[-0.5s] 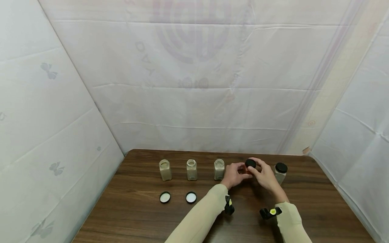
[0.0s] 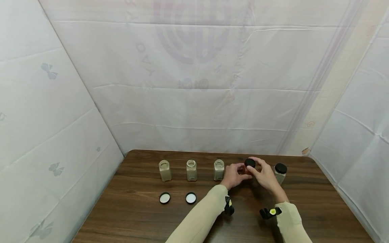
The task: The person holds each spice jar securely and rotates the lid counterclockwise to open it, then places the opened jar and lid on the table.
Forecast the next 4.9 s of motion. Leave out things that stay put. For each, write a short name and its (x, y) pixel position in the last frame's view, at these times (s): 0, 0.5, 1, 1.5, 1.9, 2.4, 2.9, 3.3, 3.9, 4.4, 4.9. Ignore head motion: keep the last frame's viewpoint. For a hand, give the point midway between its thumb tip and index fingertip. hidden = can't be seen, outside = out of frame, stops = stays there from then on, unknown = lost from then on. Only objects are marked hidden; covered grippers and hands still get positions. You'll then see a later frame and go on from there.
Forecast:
black jar lid with white liner: (250, 163) (252, 161) (259, 161) (263, 163) (262, 167) (261, 174) (257, 180) (253, 188) (248, 195) (246, 199) (245, 200)
right hand: (244, 162) (246, 161) (255, 161) (257, 163) (258, 167) (256, 174) (253, 180) (249, 189) (244, 196) (242, 201) (241, 203)

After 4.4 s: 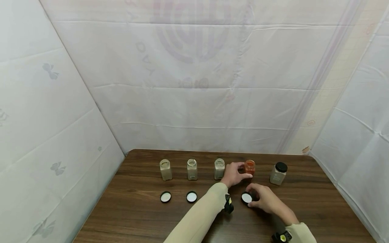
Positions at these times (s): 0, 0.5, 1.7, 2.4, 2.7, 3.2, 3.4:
left hand: (246, 171) (246, 171) (246, 171) (245, 167) (245, 167) (246, 161) (248, 157)
right hand: (243, 200) (242, 201) (247, 191) (249, 185) (249, 184) (258, 178) (263, 176)

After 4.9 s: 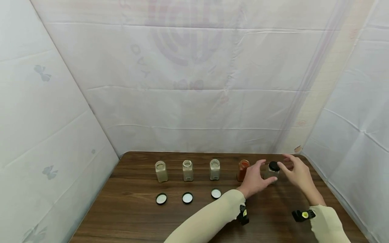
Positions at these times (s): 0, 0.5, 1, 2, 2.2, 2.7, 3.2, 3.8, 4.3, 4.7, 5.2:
right hand: (276, 159) (271, 163) (269, 164) (267, 166) (268, 165) (268, 165) (268, 165) (268, 162) (269, 165) stops

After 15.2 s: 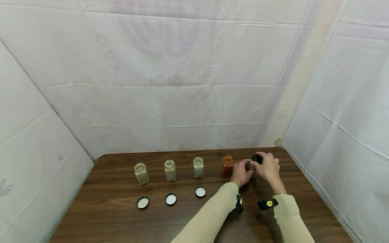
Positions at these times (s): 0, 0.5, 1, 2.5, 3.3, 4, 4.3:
black jar lid with stained white liner: (257, 159) (257, 158) (261, 158) (267, 168) (265, 173) (262, 181) (259, 184)
right hand: (250, 157) (250, 156) (254, 157) (261, 168) (261, 173) (258, 181) (255, 184)

